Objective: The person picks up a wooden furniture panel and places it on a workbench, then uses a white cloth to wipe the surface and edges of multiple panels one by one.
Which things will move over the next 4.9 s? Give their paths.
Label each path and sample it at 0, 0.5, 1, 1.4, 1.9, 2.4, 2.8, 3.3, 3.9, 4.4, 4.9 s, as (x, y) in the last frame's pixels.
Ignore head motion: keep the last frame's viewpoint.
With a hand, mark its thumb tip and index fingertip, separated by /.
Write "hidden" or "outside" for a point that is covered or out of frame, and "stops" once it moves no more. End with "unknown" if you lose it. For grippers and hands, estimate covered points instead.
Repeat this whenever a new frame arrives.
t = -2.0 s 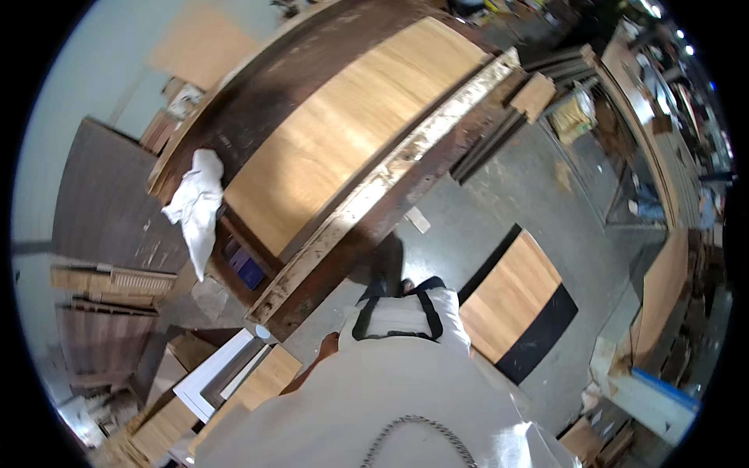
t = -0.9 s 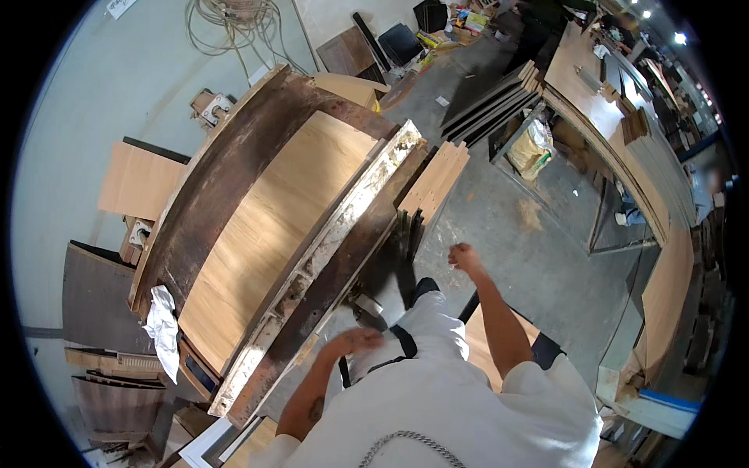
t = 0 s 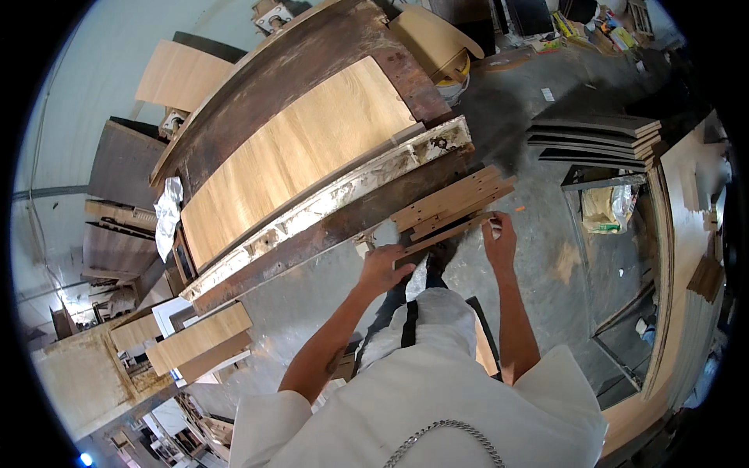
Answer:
grey wooden cabinet door panel: (445, 238) (467, 241) (445, 197) (365, 199) (304, 129) (261, 100) (246, 112) (246, 112) (255, 118) (247, 122) (249, 123)
left hand: (409, 266)/(401, 249) (445, 264)/(437, 258) (386, 241)/(357, 232) (187, 215)/(201, 207) (179, 261)/(196, 233) (226, 249)/(250, 237) (232, 249)/(250, 245) (207, 172)/(212, 173) (203, 158)/(188, 165) stops
right hand: (488, 223)/(494, 212) (512, 253)/(515, 242) (451, 295)/(430, 288) (492, 322)/(495, 297) (351, 126)/(350, 116) (275, 89)/(276, 84) (257, 109)/(262, 125) (312, 112)/(316, 119) (339, 48)/(365, 30) (334, 49)/(363, 31) (340, 42)/(363, 20)

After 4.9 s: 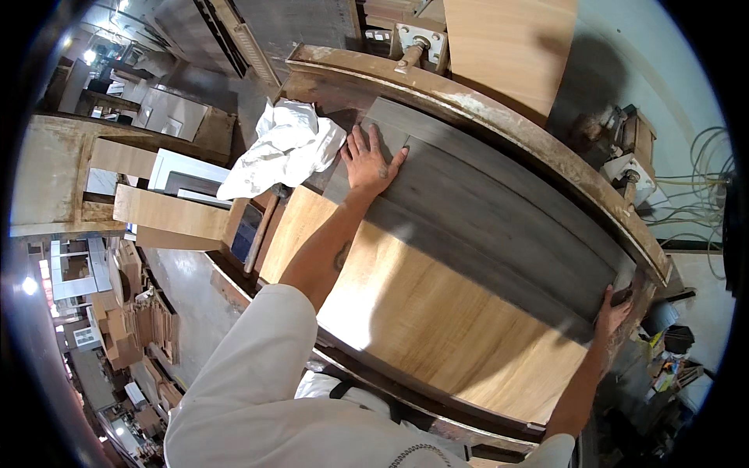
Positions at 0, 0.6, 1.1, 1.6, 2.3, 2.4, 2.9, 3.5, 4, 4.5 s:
left hand: (403, 154)/(368, 127) (399, 154)/(368, 128) (389, 151)/(359, 124) (388, 150)/(358, 125) (397, 153)/(364, 127) (396, 153)/(362, 129) (399, 153)/(367, 128) (399, 153)/(376, 126) (398, 154)/(392, 131) (312, 154)/(300, 149)

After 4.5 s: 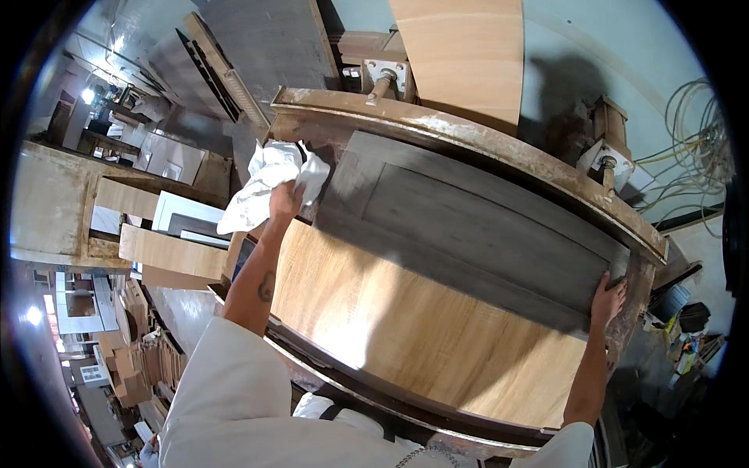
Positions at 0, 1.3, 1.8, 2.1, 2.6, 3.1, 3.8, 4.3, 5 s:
grey wooden cabinet door panel: (480, 228) (489, 232) (376, 295) (433, 331) (429, 337) (427, 334) (437, 333) (440, 351) (445, 351)
white cloth: (275, 181) (280, 190) (280, 190) (280, 190) (280, 190) (280, 190) (283, 187) (284, 180) (276, 200)
left hand: (305, 185)/(294, 181) (318, 322)/(314, 326) (320, 361)/(317, 366) (332, 383)/(321, 382) (305, 303)/(288, 284) (308, 296)/(300, 283) (320, 220)/(304, 196) (303, 189)/(301, 192) (303, 218)/(300, 216)
right hand: (608, 275)/(626, 279) (502, 191)/(520, 183) (466, 371)/(476, 337) (441, 388)/(447, 368) (438, 379)/(455, 364) (442, 381)/(457, 368) (446, 386)/(459, 373) (437, 387)/(451, 374) (442, 387)/(458, 376)

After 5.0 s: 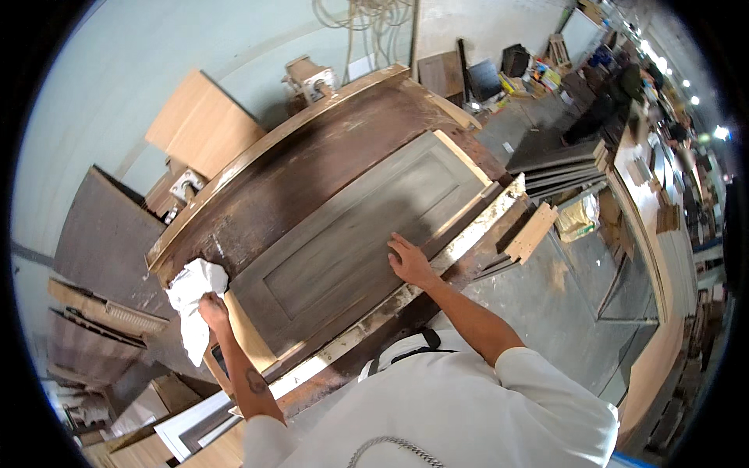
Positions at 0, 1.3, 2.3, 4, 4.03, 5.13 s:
grey wooden cabinet door panel: (360, 246) (331, 236) (335, 237) stops
left hand: (218, 294)/(217, 298) (392, 263)/(376, 254) (422, 231)/(409, 209) (421, 238)/(410, 216) (420, 238)/(409, 216) (416, 241)/(407, 220)
right hand: (392, 262)/(390, 247) (524, 243)/(530, 242) (532, 233)/(526, 238) (535, 230)/(525, 236) (534, 230)/(524, 236) (532, 237)/(521, 242)

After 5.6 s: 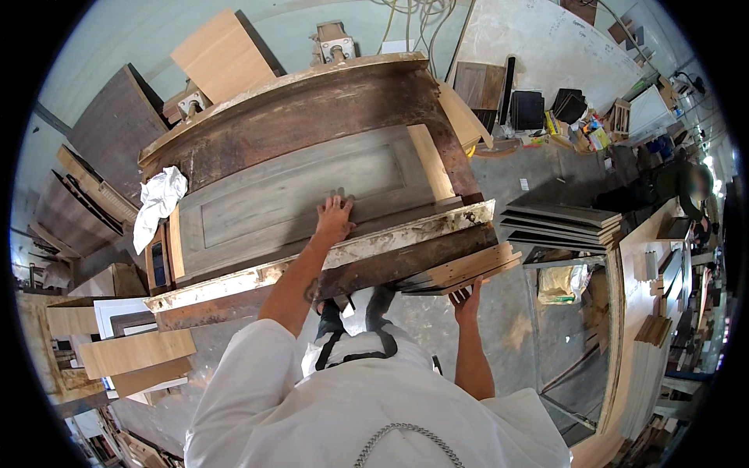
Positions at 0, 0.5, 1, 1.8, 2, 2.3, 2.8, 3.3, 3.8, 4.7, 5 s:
grey wooden cabinet door panel: (298, 197) (306, 226) stops
grey wooden cabinet door panel: (468, 280) (474, 282) (541, 214) (300, 134) (298, 150) (294, 143) (314, 151) (292, 135) (278, 140) (275, 139) (283, 134)
left hand: (351, 226)/(350, 201) (370, 234)/(368, 209) (458, 281)/(451, 280) (226, 169)/(253, 159) (246, 169)/(269, 163) (248, 158)/(267, 157) (229, 138)/(233, 146) (209, 150)/(186, 157) stops
right hand: (481, 280)/(472, 279) (487, 287)/(475, 284) (582, 278)/(562, 243) (521, 230)/(529, 248) (502, 178)/(514, 199) (455, 117)/(471, 130) (422, 102)/(434, 104) (405, 98)/(417, 98) (389, 99)/(404, 91) (397, 99)/(413, 90) (389, 99)/(410, 90)

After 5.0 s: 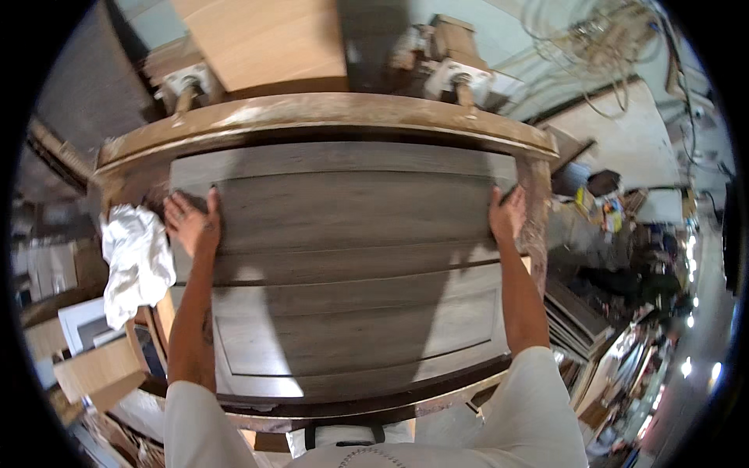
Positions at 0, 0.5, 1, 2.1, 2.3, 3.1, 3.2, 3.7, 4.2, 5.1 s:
grey wooden cabinet door panel: (351, 208) (354, 210) (347, 205) (360, 214) (362, 210) (336, 214) (341, 208) (348, 215) (339, 345) (368, 338)
right hand: (499, 192)/(524, 189) (499, 194)/(524, 192) (500, 195)/(523, 192) (495, 190)/(519, 186) (497, 191)/(524, 190) (499, 191)/(527, 180) (498, 190)/(525, 180) (563, 182)/(553, 180) (565, 336)/(545, 322) (521, 327)/(512, 318)

